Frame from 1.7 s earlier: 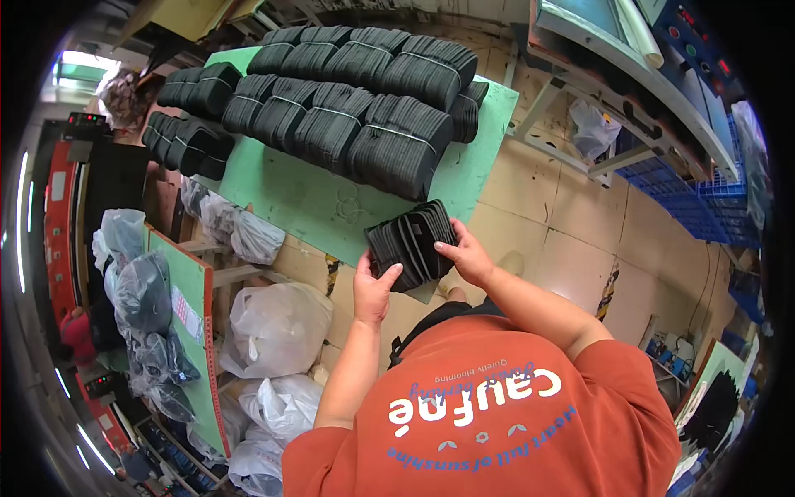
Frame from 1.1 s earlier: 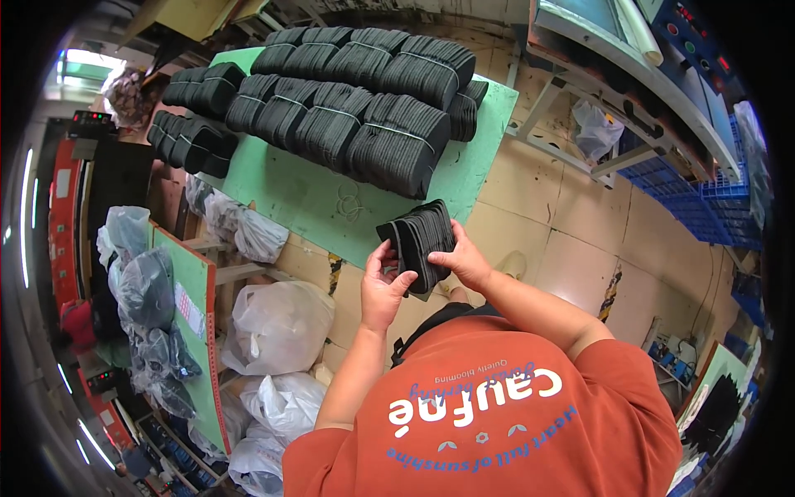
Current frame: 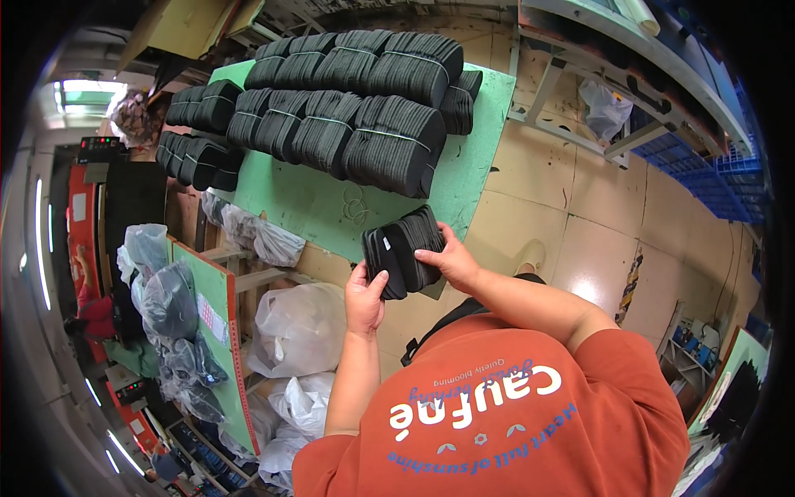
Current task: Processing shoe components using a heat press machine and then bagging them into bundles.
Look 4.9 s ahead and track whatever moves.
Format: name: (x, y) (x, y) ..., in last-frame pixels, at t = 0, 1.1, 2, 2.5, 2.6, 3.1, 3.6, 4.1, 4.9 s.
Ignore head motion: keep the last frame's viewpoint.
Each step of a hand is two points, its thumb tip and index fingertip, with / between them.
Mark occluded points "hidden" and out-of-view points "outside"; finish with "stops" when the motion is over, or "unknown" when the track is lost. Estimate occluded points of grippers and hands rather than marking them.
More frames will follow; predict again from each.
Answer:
red sliding heat press tray: (627, 77) (627, 77) (627, 77) (627, 77) (627, 77) (627, 77) (620, 97) (631, 142) (607, 164)
bundle of black labeled shoe pieces: hidden hidden hidden hidden hidden hidden hidden (635, 170) (640, 264)
left hand: (384, 274)/(379, 255) (397, 269)/(372, 250) (386, 270)/(373, 247) (368, 265)/(355, 233) (380, 262)/(362, 238) (354, 255)/(342, 240) (491, 156)/(495, 145) (632, 123)/(629, 120) (638, 259)/(643, 243)

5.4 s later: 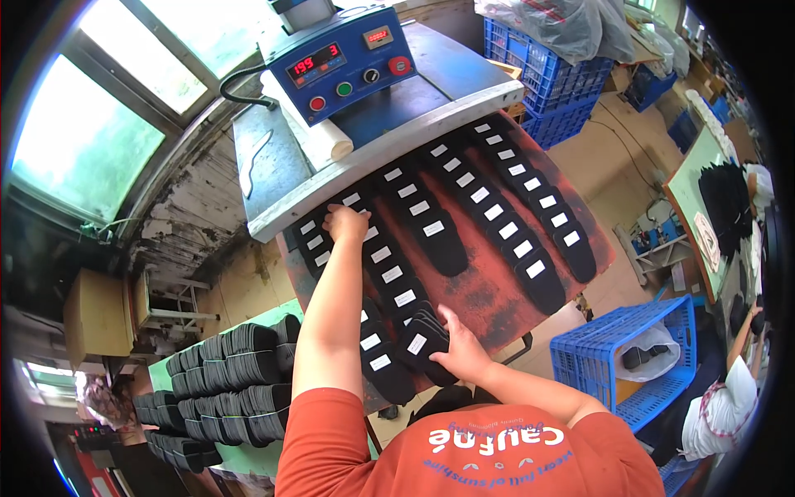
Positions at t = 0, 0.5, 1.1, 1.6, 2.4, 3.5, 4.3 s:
bundle of black labeled shoe pieces: (425, 344) (410, 283) (443, 331) (403, 316) (402, 325) (370, 379) (517, 381)
rubber band: hidden hidden hidden hidden hidden (288, 434) (499, 349)
left hand: (342, 212)/(329, 214) (328, 238)/(316, 240) (364, 338)/(369, 318) (366, 307)/(376, 290) (349, 323)/(371, 285) (289, 433)/(290, 433) (447, 393)/(470, 369)
right hand: (429, 358)/(436, 325) (419, 302)/(421, 257) (460, 344)/(441, 319) (427, 345)/(415, 304) (434, 353)/(404, 301) (401, 376)/(377, 352) (519, 375)/(511, 316)

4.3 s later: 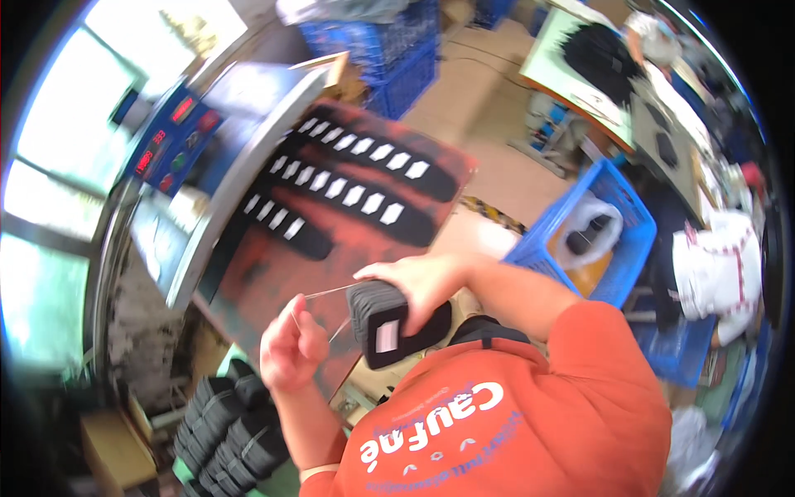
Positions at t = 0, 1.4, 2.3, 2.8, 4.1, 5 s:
bundle of black labeled shoe pieces: (395, 323) (587, 226) stops
bundle of black labeled shoe pieces: hidden (289, 213) (382, 255) (381, 209) (371, 203) (387, 195)
left hand: (298, 358)/(316, 330) (326, 219)/(326, 219) (276, 186)/(257, 197) (326, 188)/(338, 187) (334, 194)/(353, 194) (383, 191)/(352, 183)
right hand: (406, 316)/(363, 269) (541, 201)/(542, 198) (394, 263)/(388, 240) (414, 236)/(405, 203) (407, 222)/(366, 173) (418, 208)/(368, 173)

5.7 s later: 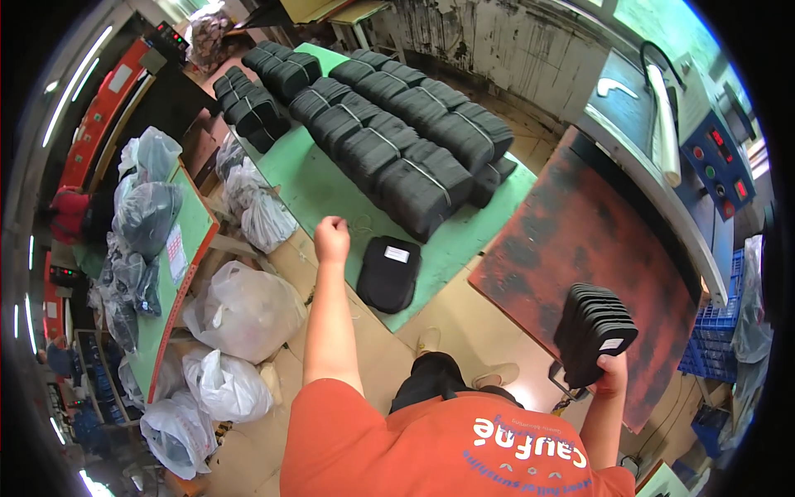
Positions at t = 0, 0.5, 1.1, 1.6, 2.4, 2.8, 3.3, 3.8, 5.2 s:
bundle of black labeled shoe pieces: (594, 333) (506, 307) (520, 342) (541, 480) outside (518, 494) outside outside hidden
translucent plastic bag: outside outside outside outside outside (534, 496) outside outside outside
rubber band: (348, 225) (356, 209) (479, 378) outside outside (517, 492) outside outside hidden
left hand: (341, 220)/(339, 220) (351, 207)/(352, 208) (509, 297)/(514, 293) (536, 495)/(551, 496) (515, 493)/(522, 489) (521, 468)/(526, 459) outside (562, 489)/(562, 484) (500, 406)/(512, 402)
right hand: (601, 361)/(595, 319) (523, 334)/(505, 283) (546, 383)/(532, 341) (529, 487)/(569, 461) outside outside outside outside outside

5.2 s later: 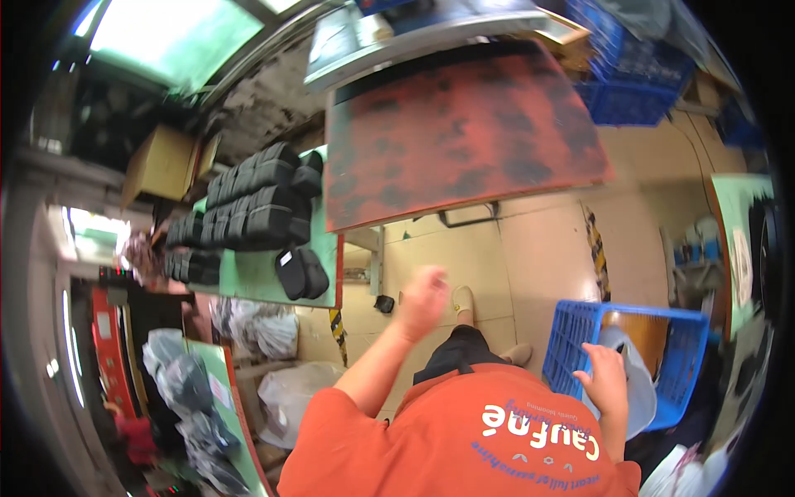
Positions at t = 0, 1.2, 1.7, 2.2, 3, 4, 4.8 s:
stack of black labeled shoe pieces: (301, 273) (376, 170) (367, 173) stops
small stack of black labeled shoe pieces: hidden hidden (446, 131) (551, 115) (564, 111) (578, 118) (577, 135)
black shoe piece with white label: hidden hidden hidden hidden (523, 83) (515, 66) (515, 66)
black shoe piece with white label: hidden hidden hidden hidden hidden (534, 107) (533, 87)
left hand: (435, 289)/(436, 277) (380, 190)/(362, 179) (435, 145)/(427, 121) (535, 113)/(528, 107) (506, 78)/(501, 77) (510, 99)/(509, 99) (540, 125)/(537, 121)
right hand: (578, 375)/(589, 347) (383, 169)/(386, 162) (452, 134)/(452, 120) (559, 116)/(553, 113) (579, 111)/(565, 108) (598, 115)/(577, 110) (584, 131)/(577, 127)

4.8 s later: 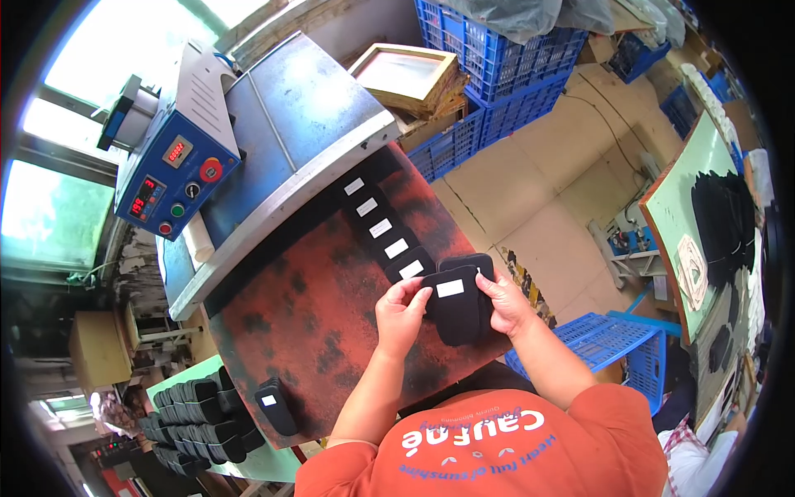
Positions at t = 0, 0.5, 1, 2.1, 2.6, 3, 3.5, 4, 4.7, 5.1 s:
stack of black labeled shoe pieces: (276, 406) (276, 406) (276, 406) (276, 406) (276, 406) (276, 406) (296, 402) (375, 340) (429, 324) (419, 325)
small stack of black labeled shoe pieces: (470, 288) (469, 289) (450, 286) (379, 283) (373, 295) (342, 290) stops
black shoe piece with white label: (453, 306) (426, 295) stops
black shoe piece with white label: hidden hidden (445, 315) (312, 222) stops
black shoe piece with white label: hidden hidden hidden hidden hidden hidden hidden (364, 350) (361, 300) (361, 300)
black shoe piece with white label: hidden hidden hidden hidden hidden hidden hidden hidden (386, 337) (371, 323)
left hand: (421, 289)/(417, 280) (437, 315)/(428, 304) (418, 317)/(411, 316) (341, 267)/(332, 254) (349, 280)/(341, 271) (319, 308)/(301, 300) (300, 401)/(275, 389) (334, 345)/(330, 341) (362, 328)/(358, 317) (378, 346)/(372, 337)
right hand: (479, 273)/(469, 262) (486, 272)/(474, 260) (468, 272)/(455, 262) (403, 252)/(388, 250) (389, 271)/(379, 267) (374, 313)/(369, 293) (346, 380)/(344, 365) (391, 330)/(373, 318) (452, 305)/(429, 295) (436, 319)/(422, 305)

